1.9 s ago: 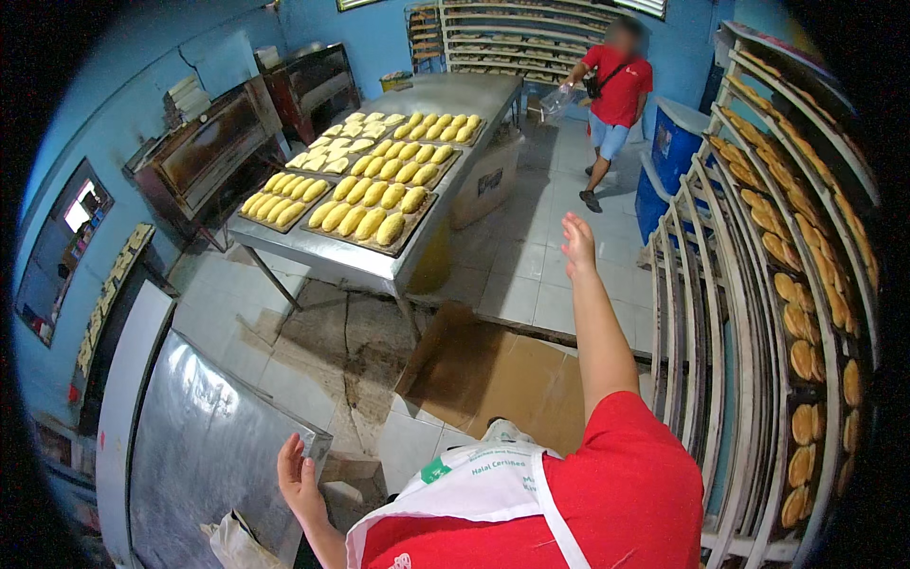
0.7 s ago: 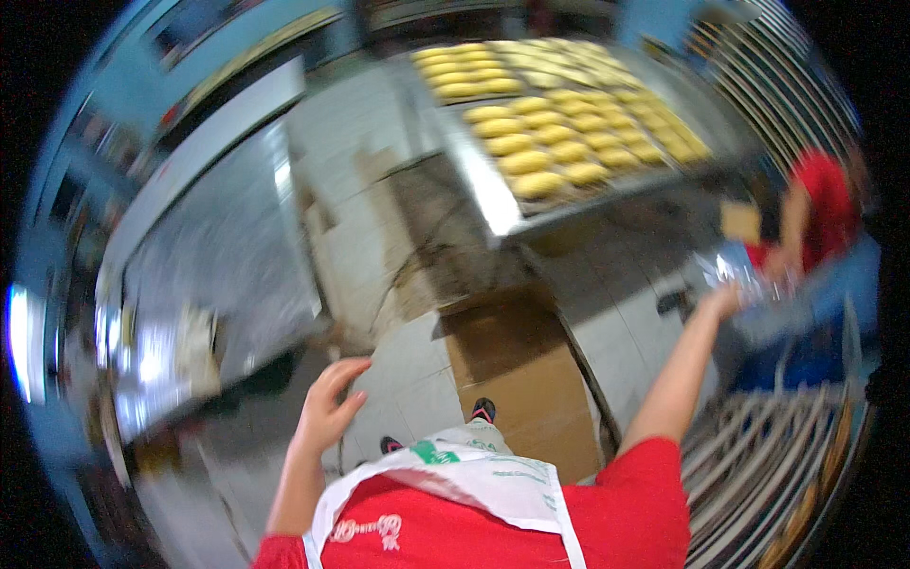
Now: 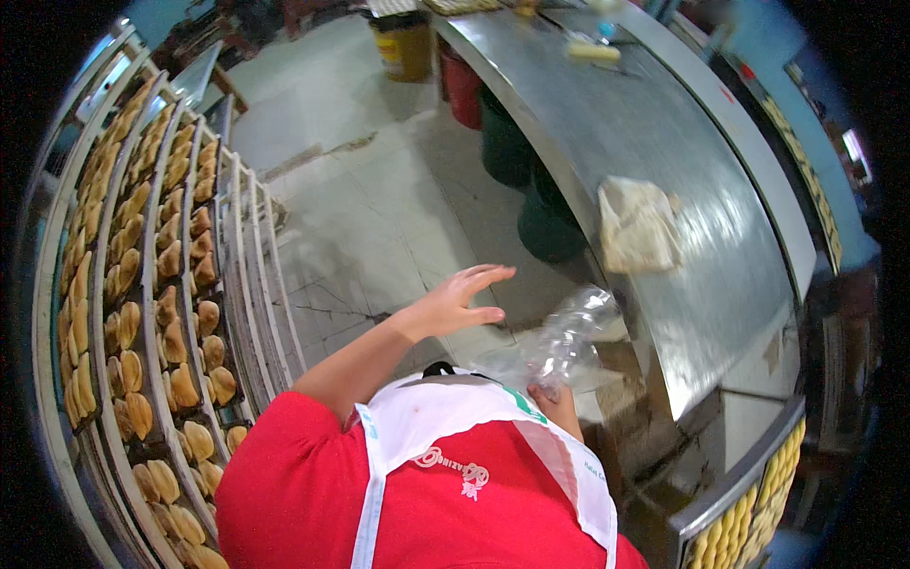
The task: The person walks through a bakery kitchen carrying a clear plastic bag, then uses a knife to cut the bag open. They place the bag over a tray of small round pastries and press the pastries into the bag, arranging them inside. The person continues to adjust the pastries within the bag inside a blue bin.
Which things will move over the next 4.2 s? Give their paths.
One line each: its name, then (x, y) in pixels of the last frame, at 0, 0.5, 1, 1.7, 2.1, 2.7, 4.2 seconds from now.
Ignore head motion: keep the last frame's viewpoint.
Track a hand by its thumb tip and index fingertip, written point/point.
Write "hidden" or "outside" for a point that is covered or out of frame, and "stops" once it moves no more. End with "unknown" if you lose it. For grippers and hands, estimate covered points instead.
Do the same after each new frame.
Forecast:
clear plastic bag: (562, 341) (404, 94) (299, 59) outside (271, 2) (240, 1) (155, 66)
left hand: (500, 318)/(510, 277) (357, 139)/(358, 135) (266, 113)/(259, 105) (283, 21)/(287, 18) (264, 13)/(264, 13) (238, 8)/(236, 10) (154, 100)/(155, 101)
right hand: (534, 389)/(536, 383) (470, 129)/(464, 128) (338, 53)/(334, 51) (304, 14)/(300, 18) (280, 3)/(283, 5) (238, 9)/(239, 12) (157, 54)/(157, 55)

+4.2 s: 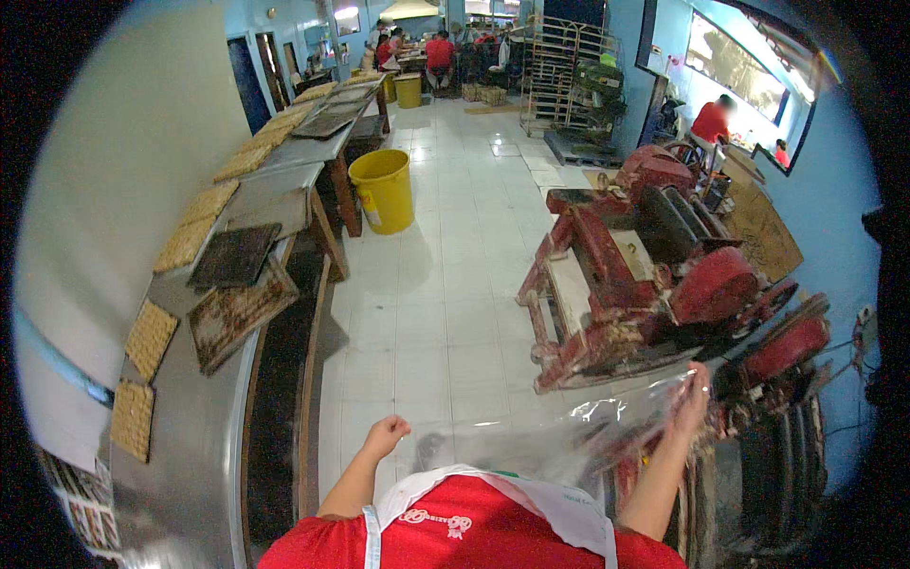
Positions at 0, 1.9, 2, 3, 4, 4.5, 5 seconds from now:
clear plastic bag: (562, 434) (444, 91) (443, 91) (427, 66) (397, 62) (376, 66) (360, 66)
left hand: (407, 425)/(405, 426) (430, 90)/(431, 90) (433, 87)/(433, 88) (424, 64)/(423, 65) (393, 61)/(393, 62) (373, 67)/(373, 66) (356, 67)/(356, 66)
right hand: (700, 371)/(692, 369) (452, 88)/(452, 92) (453, 87)/(454, 91) (429, 67)/(429, 69) (400, 61)/(400, 62) (378, 65)/(377, 66) (365, 66)/(365, 67)

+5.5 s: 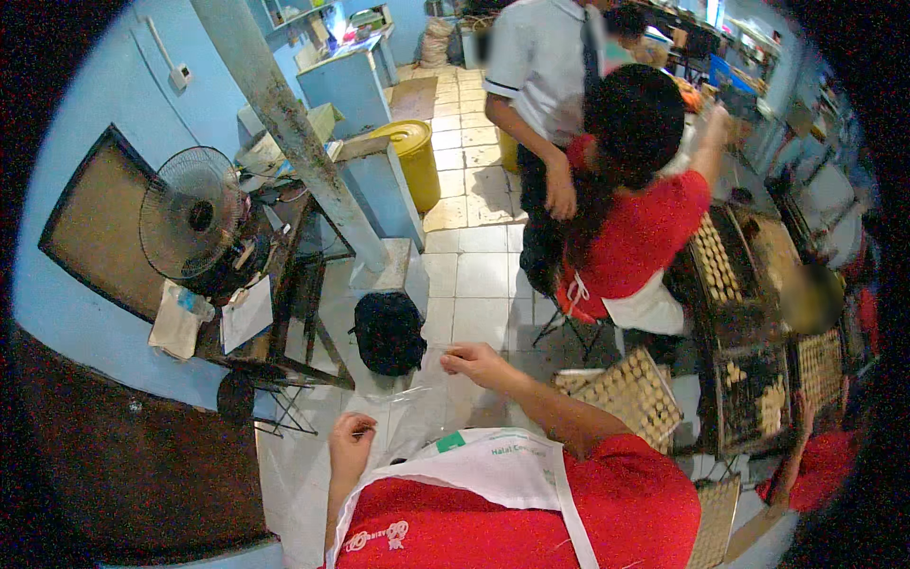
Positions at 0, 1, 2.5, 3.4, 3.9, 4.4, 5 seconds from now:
clear plastic bag: (405, 405) (414, 125) (447, 46) (487, 29) (536, 25) (575, 27) (623, 41)
left hand: (371, 434)/(373, 423) (399, 146)/(400, 134) (423, 49)/(428, 46) (466, 32)/(469, 31) (531, 17)/(534, 18) (562, 23)/(566, 23) (628, 35)/(632, 36)
right hand: (442, 361)/(444, 369) (438, 107)/(441, 106) (468, 43)/(466, 44) (504, 23)/(504, 23) (550, 30)/(550, 31) (589, 27)/(590, 27) (623, 50)/(624, 51)

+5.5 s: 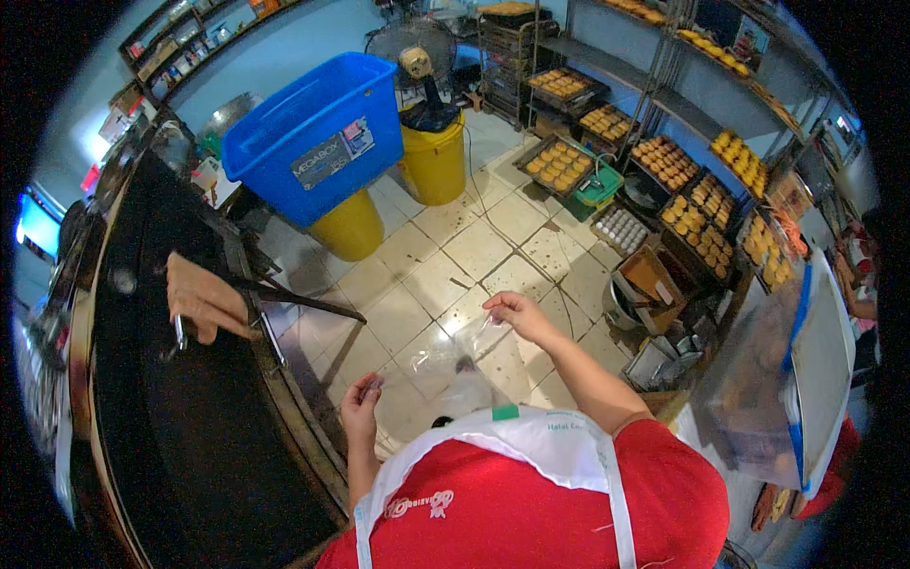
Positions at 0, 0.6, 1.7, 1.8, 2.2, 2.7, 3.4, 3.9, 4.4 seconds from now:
clear plastic bag: (444, 367) (491, 198) (486, 84) (488, 80) (483, 58) (459, 43) (406, 40) (368, 54) (322, 67)
left hand: (374, 391)/(371, 374) (447, 163)/(451, 165) (465, 64)/(467, 63) (466, 63)/(470, 59) (466, 45)/(469, 44) (449, 34)/(449, 33) (401, 34)/(399, 37) (351, 53)/(352, 56) (305, 73)/(305, 74)
right hand: (493, 312)/(486, 311) (548, 227)/(545, 229) (510, 98)/(508, 102) (511, 95)/(508, 99) (499, 64)/(497, 69) (468, 45)/(466, 48) (399, 43)/(396, 46) (367, 52)/(365, 56) (327, 59)/(325, 61)

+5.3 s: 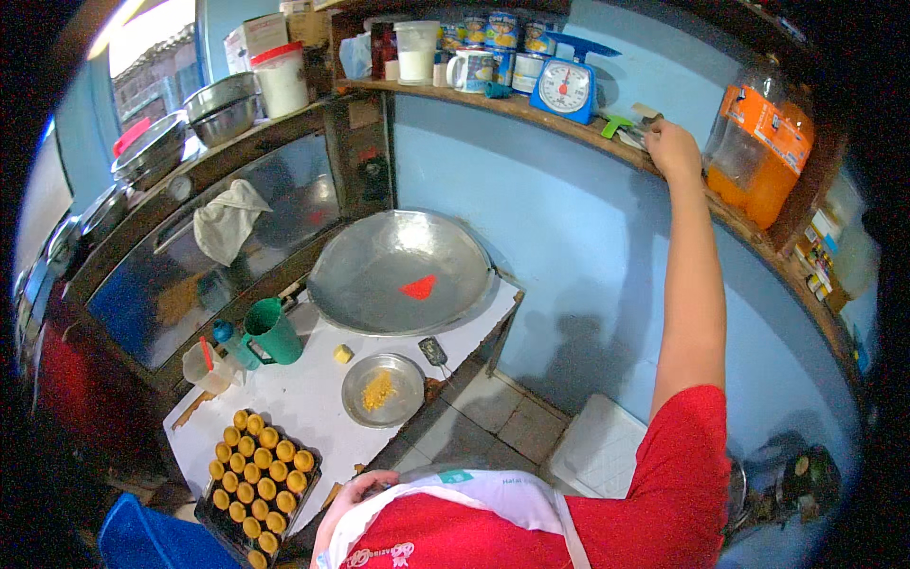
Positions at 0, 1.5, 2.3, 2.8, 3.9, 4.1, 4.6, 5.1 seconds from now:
clear plastic bag: hidden (418, 467) outside outside outside outside outside outside
steel kitchen knife: (636, 134) (496, 383) (394, 519) outside (388, 538) (372, 528) outside outside
left hand: (392, 497)/(395, 485) (365, 493)/(368, 486) outside outside outside outside unknown
right hand: (652, 139)/(657, 131) (539, 380)/(534, 369) (419, 505)/(408, 491) outside/(379, 567) (418, 528)/(416, 511) (397, 513)/(392, 494) (348, 559)/(333, 541) (330, 550)/(316, 531)

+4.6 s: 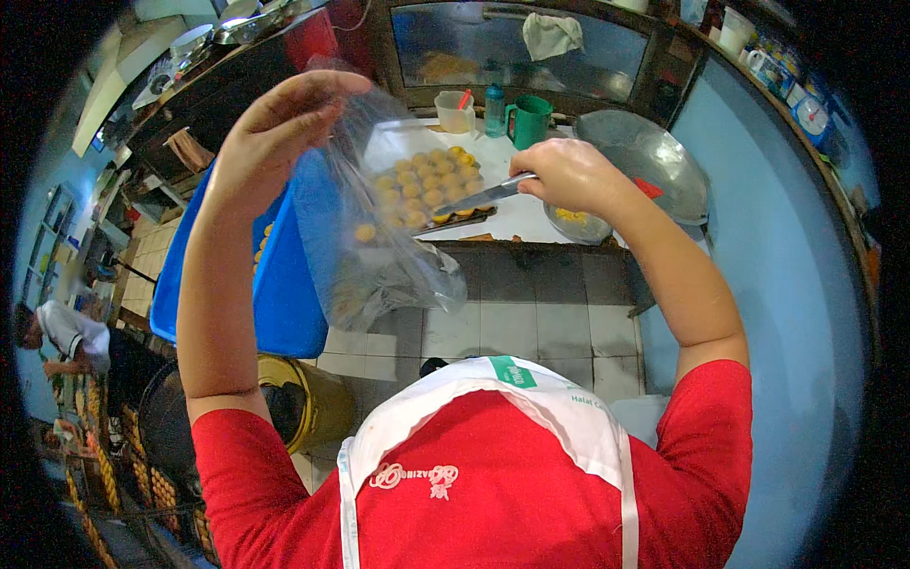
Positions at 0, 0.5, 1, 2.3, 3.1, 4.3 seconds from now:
clear plastic bag: (384, 213) (338, 229) (402, 256) (437, 298) (429, 302) (410, 285)
steel kitchen knife: (486, 196) (485, 169) (480, 227) (512, 266) (487, 271) (491, 282)
left hand: (335, 117)/(355, 86) (247, 108)/(268, 93) (333, 282)/(349, 263) (396, 363)/(393, 349) (401, 363)/(393, 334) (380, 327)/(365, 295)
right hand: (523, 184)/(521, 174) (530, 157)/(528, 149) (509, 241)/(505, 223) (522, 297)/(535, 280) (500, 300)/(508, 289) (505, 315)/(511, 298)

